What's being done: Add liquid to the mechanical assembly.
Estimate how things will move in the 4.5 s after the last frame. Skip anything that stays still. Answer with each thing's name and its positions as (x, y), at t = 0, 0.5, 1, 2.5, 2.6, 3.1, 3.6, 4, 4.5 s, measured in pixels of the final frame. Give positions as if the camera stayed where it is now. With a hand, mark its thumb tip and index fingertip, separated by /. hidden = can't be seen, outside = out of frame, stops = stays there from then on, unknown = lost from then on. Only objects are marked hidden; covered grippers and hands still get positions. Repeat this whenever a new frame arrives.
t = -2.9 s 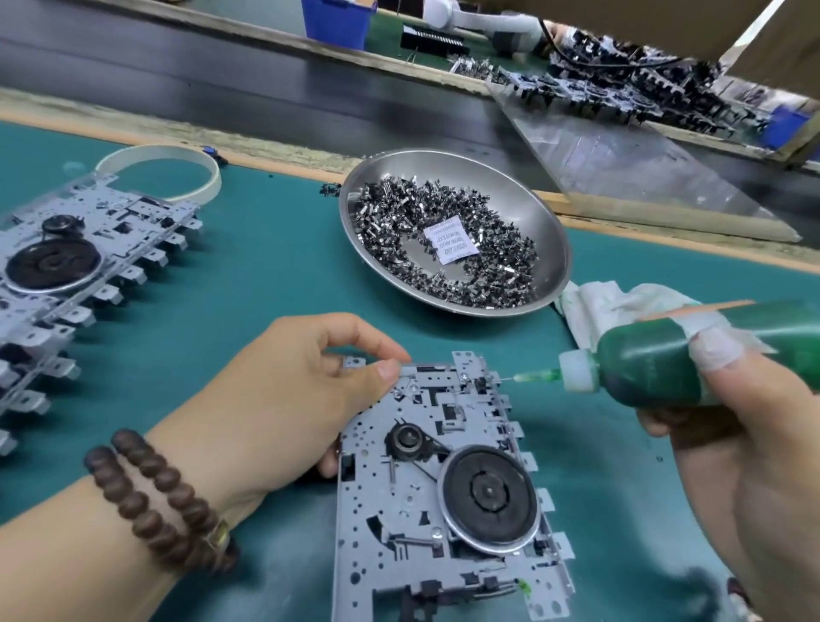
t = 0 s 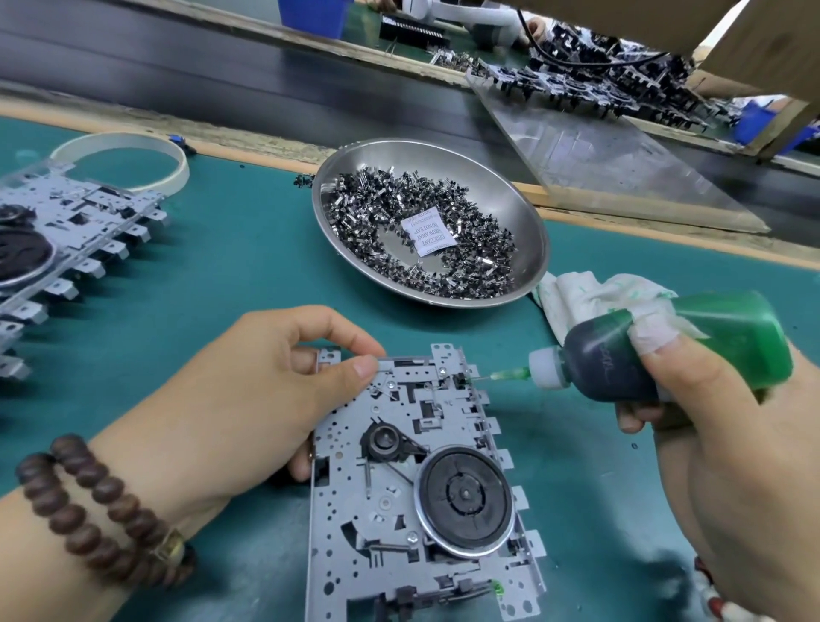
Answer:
green squeeze bottle with needle tip: hidden hidden hidden (576, 390) (573, 391) (597, 372) (567, 363) (515, 405) (515, 405)
metal mechanical assembly with black flywheel: hidden hidden hidden (452, 469) (453, 469) (446, 472) (394, 395) (350, 320) (541, 231)

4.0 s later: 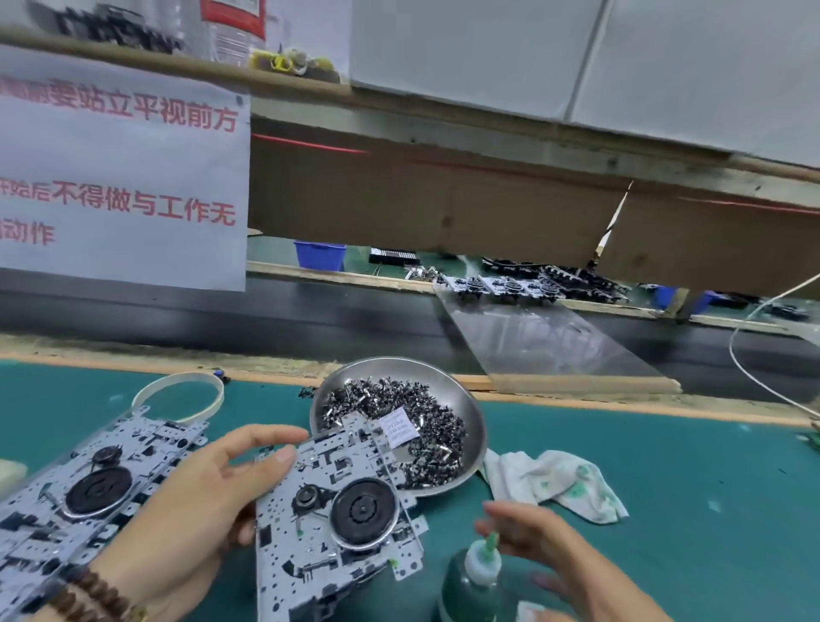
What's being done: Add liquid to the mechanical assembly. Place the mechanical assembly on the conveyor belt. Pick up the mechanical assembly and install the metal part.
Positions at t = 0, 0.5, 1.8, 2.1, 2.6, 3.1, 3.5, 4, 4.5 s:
metal mechanical assembly with black flywheel: (333, 513) (483, 417) (514, 325) stops
metal mechanical assembly with black flywheel: (109, 477) (109, 477) (109, 477) (109, 477) (166, 461) (193, 397) (347, 457) (355, 515) (359, 557)
left hand: (301, 449)/(316, 435) (445, 347)/(450, 351) (495, 368)/(506, 363) (431, 393)/(447, 402) (204, 492)/(153, 409) (215, 420)/(160, 325) (396, 479)/(339, 368) (415, 552)/(353, 407) (409, 583)/(349, 454)
right hand: (504, 608)/(465, 578) (516, 420)/(483, 441) (505, 358)/(516, 386) (426, 395)/(449, 419) (331, 442)/(349, 457) (418, 447)/(411, 448) (408, 469)/(410, 462) (415, 434)/(420, 439) (427, 403)/(433, 403)

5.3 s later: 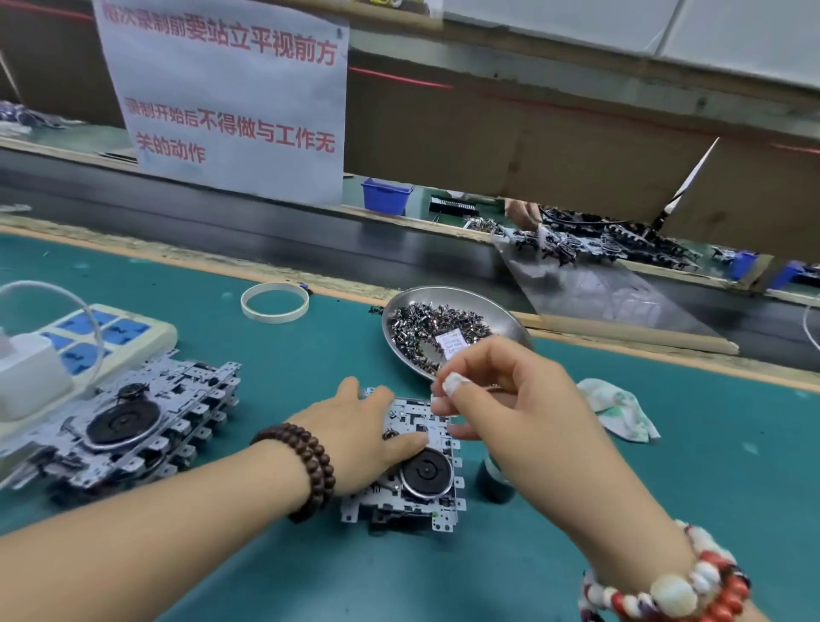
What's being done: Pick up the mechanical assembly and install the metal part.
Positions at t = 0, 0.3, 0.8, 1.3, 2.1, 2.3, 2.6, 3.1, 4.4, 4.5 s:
green squeeze bottle with needle tip: (493, 481) (493, 481) (493, 481) (493, 481) (493, 481) (493, 481) (540, 434) (535, 403) (513, 392) (513, 392)
metal mechanical assembly with black flywheel: (407, 462) (409, 466) (403, 503) (421, 516) (409, 524) (406, 539) (396, 538) (392, 533) (421, 547) (421, 548)
left hand: (428, 429)/(393, 400) (414, 417)/(399, 389) (411, 433)/(397, 398) (415, 444)/(402, 399) (419, 426)/(419, 386) (479, 391)/(504, 373) (562, 459)/(555, 408) (569, 402)/(541, 379) (446, 419)/(444, 426) (444, 418)/(441, 427)
right hand: (441, 379)/(435, 388) (442, 421)/(439, 409) (419, 438)/(414, 439) (443, 436)/(439, 440) (431, 457)/(421, 453) (431, 464)/(423, 456) (427, 466)/(425, 407) (443, 440)/(437, 434) (439, 426)/(440, 419) (437, 429)/(438, 413)

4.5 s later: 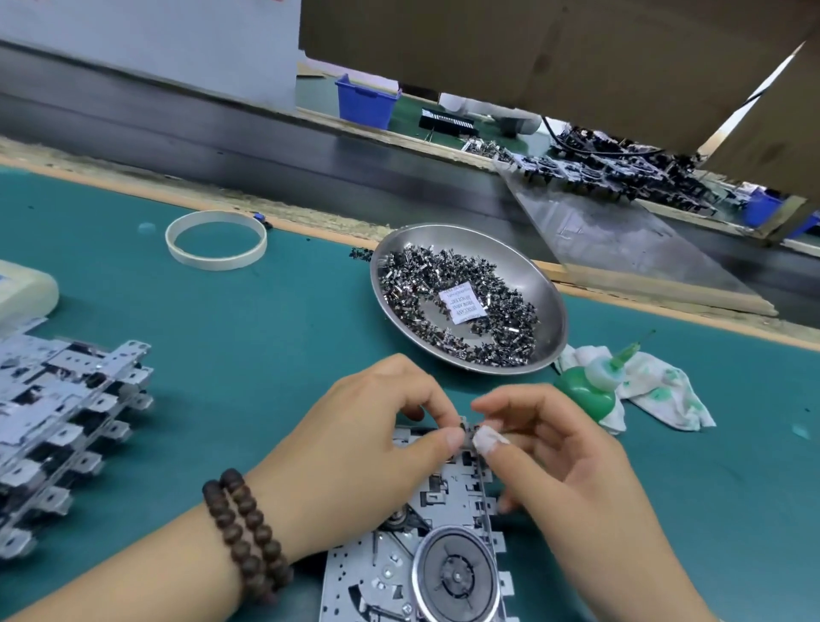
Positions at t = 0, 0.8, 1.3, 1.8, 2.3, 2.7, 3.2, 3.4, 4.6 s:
small metal part: (465, 427) (466, 435) (470, 433) (474, 428) (474, 427) (470, 429) (467, 450) stops
left hand: (475, 433)/(467, 443) (476, 438)/(466, 448) (466, 428)/(464, 446) (479, 429)/(466, 433) (477, 424)/(480, 429) (474, 425)/(470, 442) (455, 416)/(456, 429) (453, 413)/(454, 426) (467, 427)/(464, 436)
right hand: (458, 440)/(465, 425) (459, 448)/(460, 423) (483, 450)/(458, 431) (472, 466)/(460, 422) (484, 466)/(463, 426) (463, 438)/(459, 438) (479, 470)/(461, 455) (477, 479)/(460, 463) (459, 460)/(460, 458)

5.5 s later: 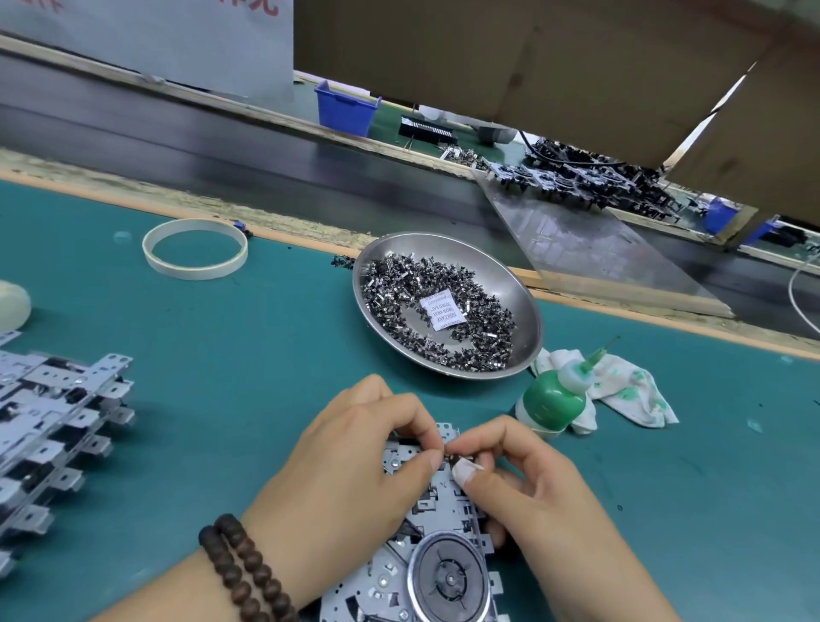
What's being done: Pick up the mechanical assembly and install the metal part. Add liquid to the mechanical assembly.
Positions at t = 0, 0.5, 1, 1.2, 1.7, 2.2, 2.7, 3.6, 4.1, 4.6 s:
green squeeze bottle with needle tip: (552, 401) (552, 401) (552, 401) (552, 401) (550, 428) (602, 411) (628, 430) (612, 431) stops
metal mechanical assembly with black flywheel: (414, 546) (417, 546) (418, 550) (431, 545) (429, 536) (437, 538) (446, 537) stops
left hand: (449, 438)/(443, 446) (456, 454)/(491, 436) (448, 456)/(473, 463) (458, 450)/(489, 455) (405, 408)/(407, 406) (414, 429)/(420, 440) (407, 433)/(419, 448) stops
right hand: (444, 470)/(442, 466) (449, 465)/(450, 441) (502, 474)/(513, 444) (548, 443)/(619, 403) (562, 435)/(517, 398) (610, 445)/(607, 392) (645, 428)/(595, 402) (626, 429)/(582, 401) stops

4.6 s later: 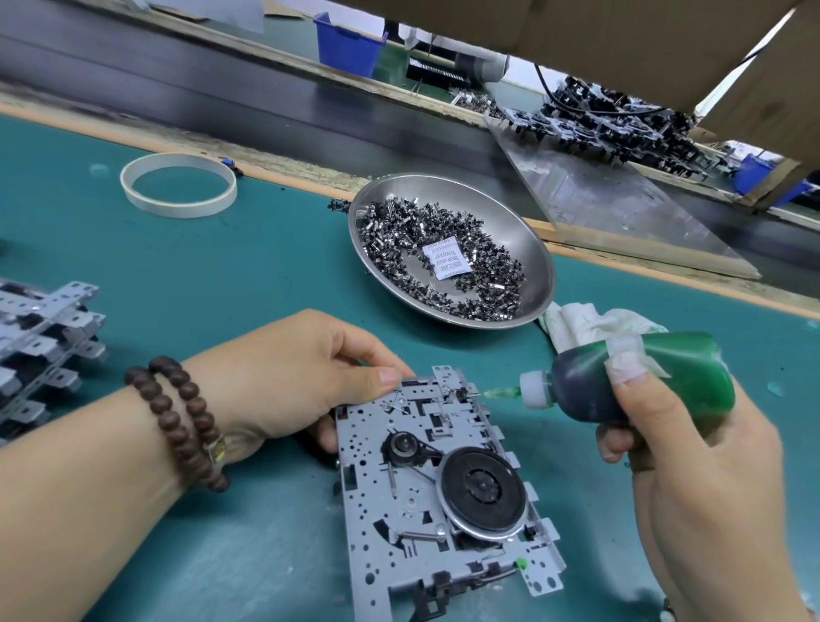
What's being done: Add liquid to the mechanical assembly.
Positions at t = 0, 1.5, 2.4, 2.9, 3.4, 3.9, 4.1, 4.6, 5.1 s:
green squeeze bottle with needle tip: (632, 378) (658, 372) (564, 401) (550, 410) (546, 412) (593, 394) (687, 358) (601, 370) (556, 406)
metal mechanical assembly with black flywheel: (442, 490) (436, 492) (444, 481) (446, 484) (446, 484) (442, 483) (437, 481) (431, 474) (389, 401)
left hand: (402, 378)/(418, 396) (401, 380)/(414, 396) (420, 357)/(426, 371) (423, 358)/(426, 371) (422, 358)/(424, 370) (418, 353)/(423, 366) (363, 321)/(362, 326) (373, 460)/(382, 402) (327, 416)/(355, 344)
right hand: (654, 368)/(603, 347) (670, 360)/(656, 374) (550, 396)/(529, 374) (520, 404)/(508, 385) (548, 440)/(513, 379) (597, 379)/(576, 376) (750, 333)/(683, 333) (619, 393)/(562, 372) (513, 433)/(539, 374)

